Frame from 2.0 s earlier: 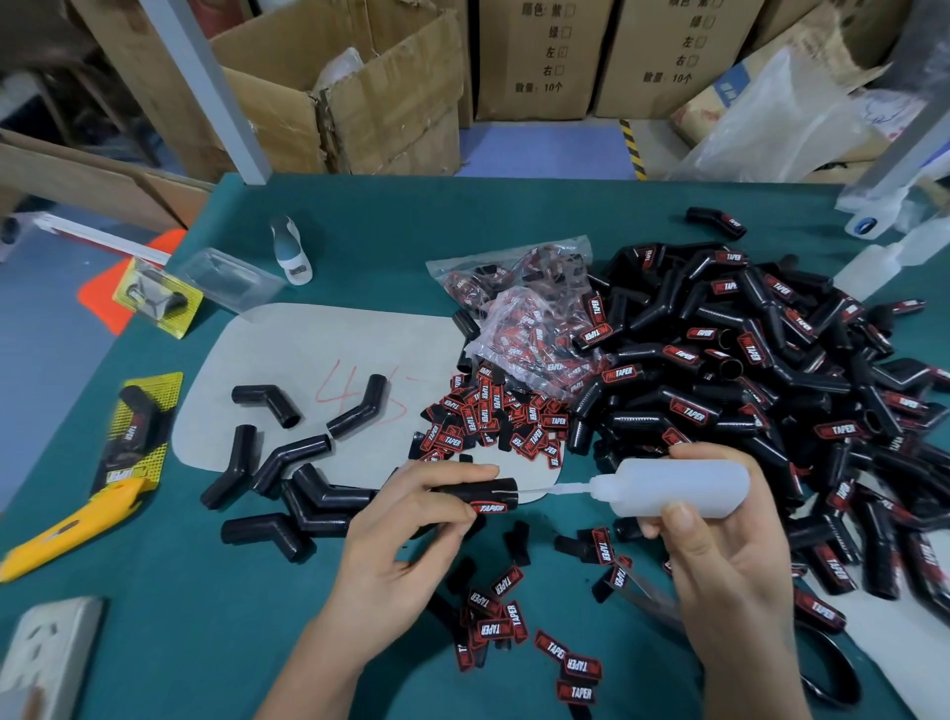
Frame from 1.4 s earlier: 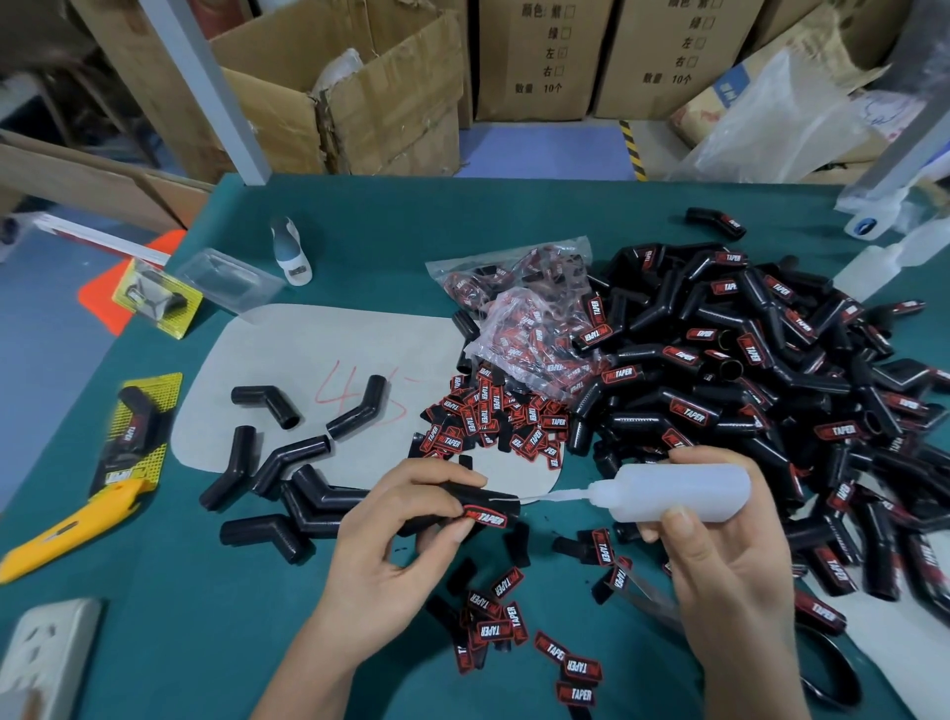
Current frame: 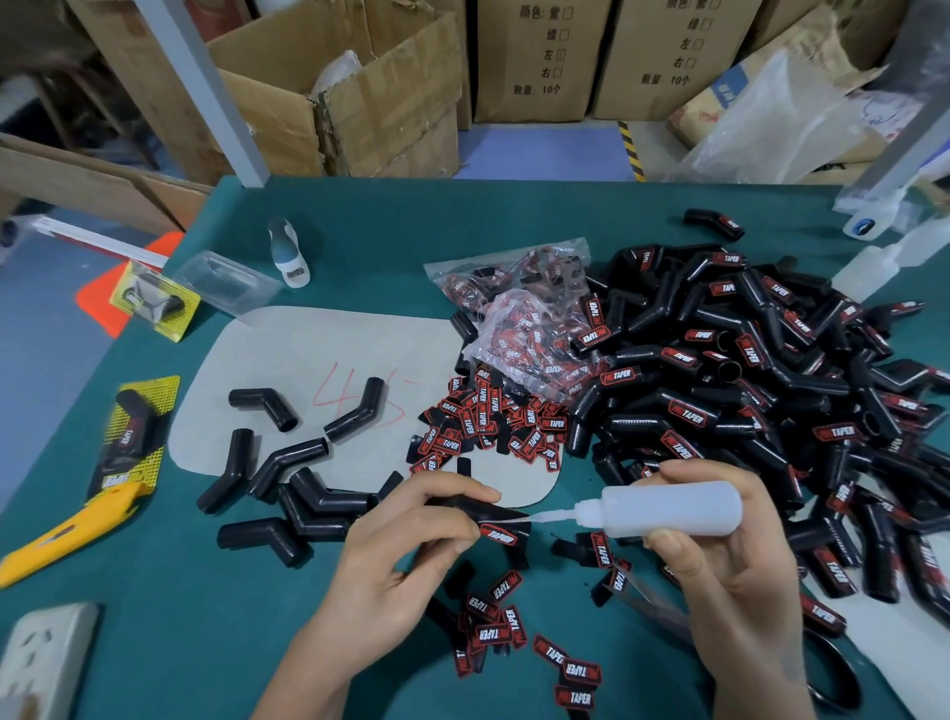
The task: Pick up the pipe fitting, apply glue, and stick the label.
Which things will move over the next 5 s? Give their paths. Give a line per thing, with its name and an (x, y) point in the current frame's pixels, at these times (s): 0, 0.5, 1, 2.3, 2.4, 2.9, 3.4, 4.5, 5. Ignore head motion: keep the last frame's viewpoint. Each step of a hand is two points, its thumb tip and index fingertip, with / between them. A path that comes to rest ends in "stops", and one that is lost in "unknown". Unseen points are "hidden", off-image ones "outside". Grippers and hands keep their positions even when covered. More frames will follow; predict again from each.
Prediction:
white squeeze glue bottle with needle tip: (663, 509) (671, 511) (697, 494) (662, 496) (657, 498) (644, 501) (645, 503) (632, 516) (629, 518)
black elbow pipe fitting with red label: (473, 511) (475, 511) (455, 488) (445, 492) (442, 495) (447, 498) stops
left hand: (460, 523)/(476, 531) (466, 518)/(475, 528) (466, 502)/(424, 441) (443, 489)/(441, 414) (440, 489)/(445, 415) (447, 490)/(449, 417) (451, 497)/(455, 422) stops
right hand: (662, 526)/(679, 465) (649, 523)/(684, 468) (690, 510)/(704, 451) (655, 512)/(668, 454) (651, 514)/(665, 456) (616, 518)/(654, 464) (620, 518)/(661, 462) (620, 530)/(651, 476) (609, 526)/(649, 479)

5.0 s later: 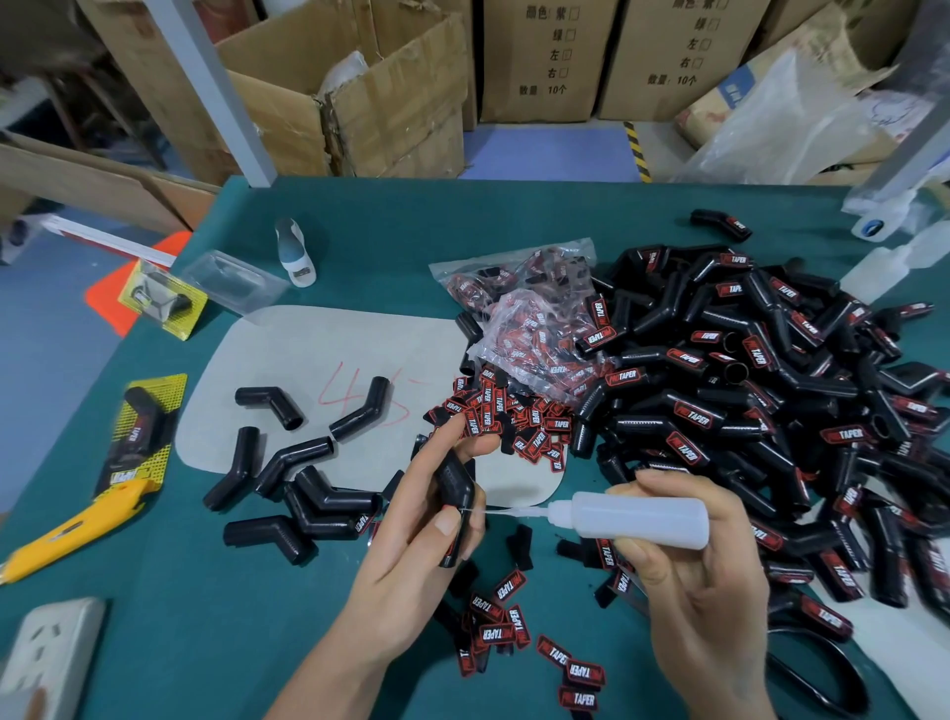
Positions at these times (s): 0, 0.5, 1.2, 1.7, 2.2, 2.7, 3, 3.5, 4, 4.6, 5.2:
white squeeze glue bottle with needle tip: (634, 518) (633, 517) (598, 494) (595, 501) stops
black elbow pipe fitting with red label: (456, 496) (455, 496) (439, 459) (444, 475) (454, 494) (489, 515) (488, 515) (488, 514) (485, 508) (482, 502) (470, 494)
left hand: (455, 499)/(459, 422) (450, 503)/(461, 425) (437, 469)/(393, 388) (457, 487)/(435, 450) (464, 515)/(439, 483) (486, 517)/(478, 489) (485, 516)/(476, 491) (484, 517)/(477, 490) (479, 510)/(472, 484) (481, 503)/(469, 459) (485, 513)/(458, 454)
right hand: (613, 527)/(654, 479) (619, 533)/(651, 482) (574, 503)/(582, 469) (572, 499)/(589, 468) (507, 549)/(528, 477) (521, 542)/(512, 501) (521, 534)/(511, 496) (528, 527)/(513, 488) (519, 530)/(510, 485) (526, 517)/(512, 481) (509, 525)/(505, 476)

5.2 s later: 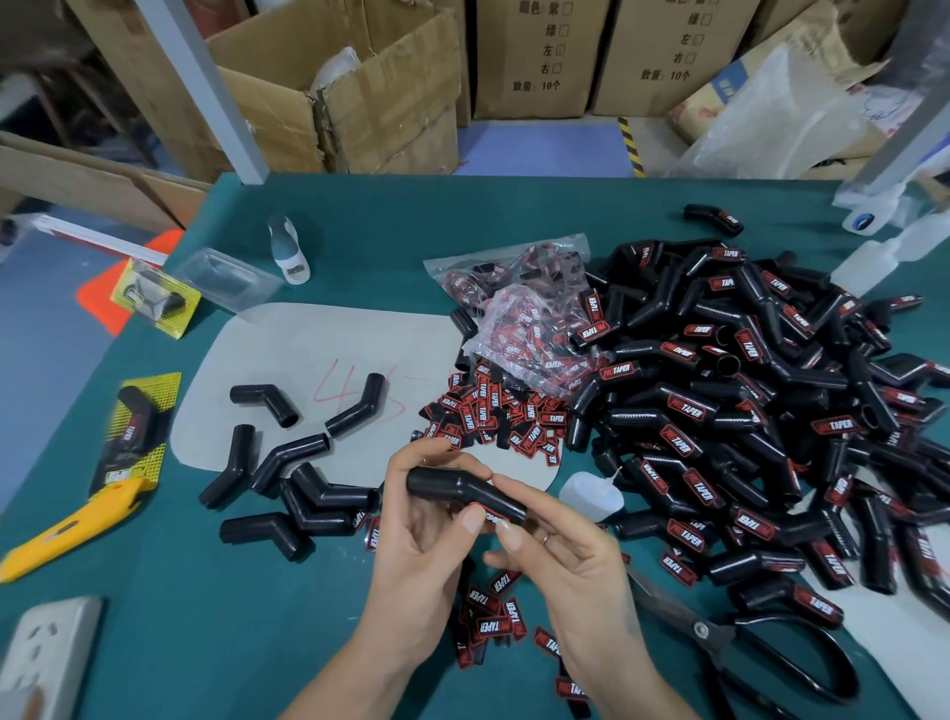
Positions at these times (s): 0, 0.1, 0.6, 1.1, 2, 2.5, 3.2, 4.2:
black elbow pipe fitting with red label: (466, 488) (467, 489) (464, 489) (463, 489) (461, 490) (470, 481) (469, 505) (465, 517)
left hand: (482, 507)/(454, 449) (483, 508)/(454, 451) (486, 510)/(454, 456) (478, 507)/(453, 459) (479, 510)/(453, 460) (450, 482)/(454, 436) (476, 508)/(482, 481) (475, 515)/(487, 493)
right hand: (505, 518)/(501, 470) (504, 519)/(499, 470) (500, 520)/(496, 473) (503, 516)/(495, 469) (499, 522)/(492, 473) (515, 514)/(505, 467) (532, 499)/(503, 495) (523, 521)/(519, 496)

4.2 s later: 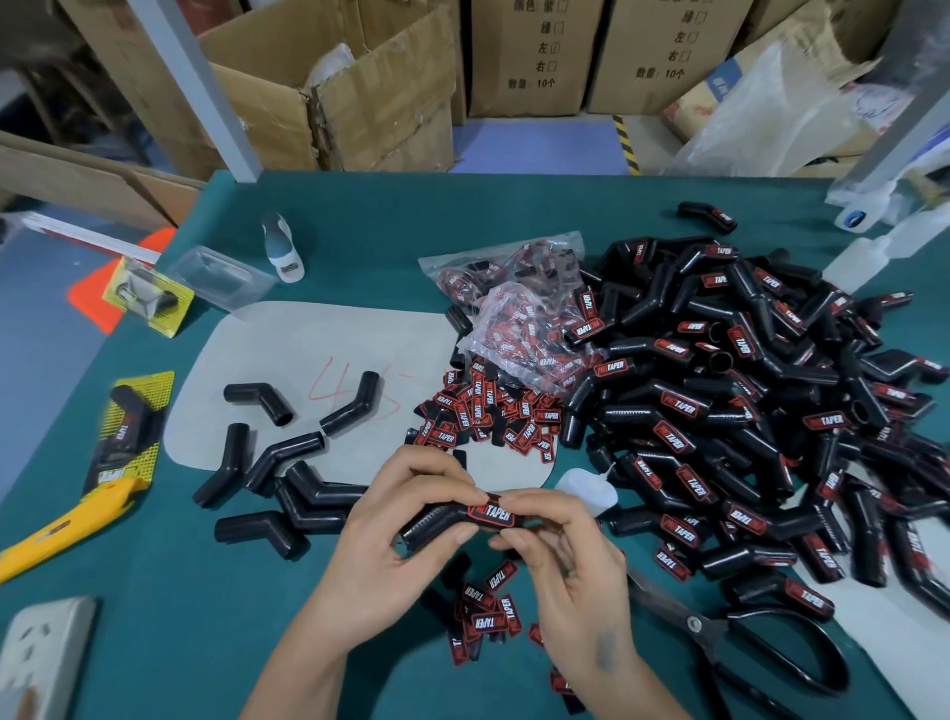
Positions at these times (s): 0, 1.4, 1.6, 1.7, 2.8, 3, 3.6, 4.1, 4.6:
black elbow pipe fitting with red label: (459, 514) (488, 506) (480, 505) (477, 504) (474, 508) (473, 508) (473, 507) (474, 506) (493, 510)
left hand: (469, 512)/(481, 489) (482, 517)/(492, 480) (475, 513)/(481, 474) (474, 513)/(480, 472) (462, 518)/(483, 480) (461, 521)/(483, 481) (462, 517)/(483, 479) (469, 519)/(488, 482) (472, 530)/(508, 481)
right hand: (517, 518)/(512, 492) (510, 505)/(509, 478) (512, 507)/(514, 489) (506, 506)/(505, 494) (507, 527)/(521, 533) (507, 528)/(521, 534) (507, 527)/(518, 529) (500, 525)/(520, 528) (504, 524)/(504, 514)

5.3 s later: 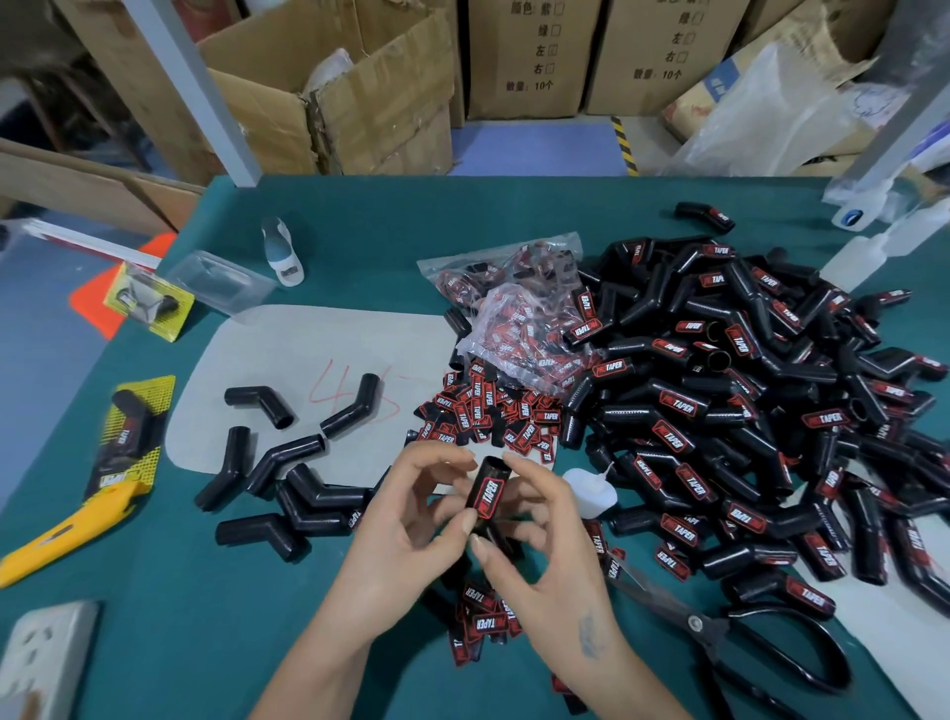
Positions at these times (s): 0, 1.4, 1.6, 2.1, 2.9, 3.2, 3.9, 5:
black elbow pipe fitting with red label: (485, 503) (497, 519) (505, 511) (500, 513) (500, 513) (499, 512) (492, 508) (496, 520)
left hand: (466, 515)/(473, 464) (481, 527)/(480, 534) (473, 513)/(485, 533) (493, 513)/(499, 505) (486, 521)/(496, 499) (488, 521)/(502, 499) (486, 521)/(492, 514) (483, 533)/(472, 546)
right hand: (476, 539)/(505, 457) (511, 537)/(529, 459) (517, 533)/(540, 455) (512, 531)/(522, 471) (516, 530)/(526, 469) (515, 529)/(524, 470) (513, 525)/(502, 494) (507, 527)/(507, 525)

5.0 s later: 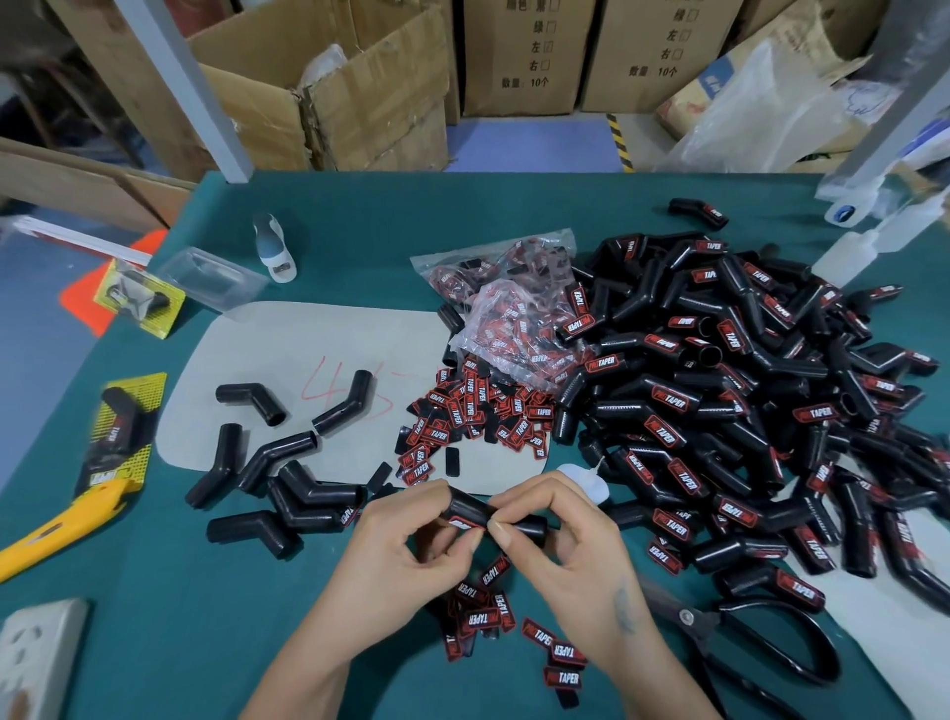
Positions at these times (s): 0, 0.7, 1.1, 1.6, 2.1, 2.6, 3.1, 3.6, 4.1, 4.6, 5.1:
white squeeze glue bottle with needle tip: (585, 482) (585, 482) (585, 482) (585, 482) (585, 482) (585, 482) (585, 482) (572, 489) (583, 487) (605, 470) (620, 496)
black elbow pipe fitting with red label: (487, 515) (486, 505) (492, 508) (489, 515) (493, 519) (610, 504) (687, 366) stops
plain black elbow pipe fitting: (350, 404) (350, 404) (350, 404) (350, 404) (350, 404) (350, 404) (355, 398) (436, 432) (425, 500) (432, 457) (430, 460)
left hand: (474, 528)/(463, 542) (465, 501)/(468, 516) (462, 504)/(468, 527) (449, 511)/(443, 541) (440, 494)/(441, 547) (361, 462)/(397, 463) (345, 447)/(341, 404) (420, 454)/(420, 419) (409, 444)/(441, 425) (424, 453)/(438, 406) (434, 471)/(431, 443)
right hand: (497, 522)/(498, 520) (506, 500)/(489, 491) (495, 501)/(492, 495) (504, 504)/(487, 506) (489, 515)/(487, 506) (583, 506)/(615, 488) (699, 383)/(720, 347) (569, 506)/(576, 474) (590, 476)/(577, 443) (602, 476)/(615, 426) (626, 508)/(645, 473)

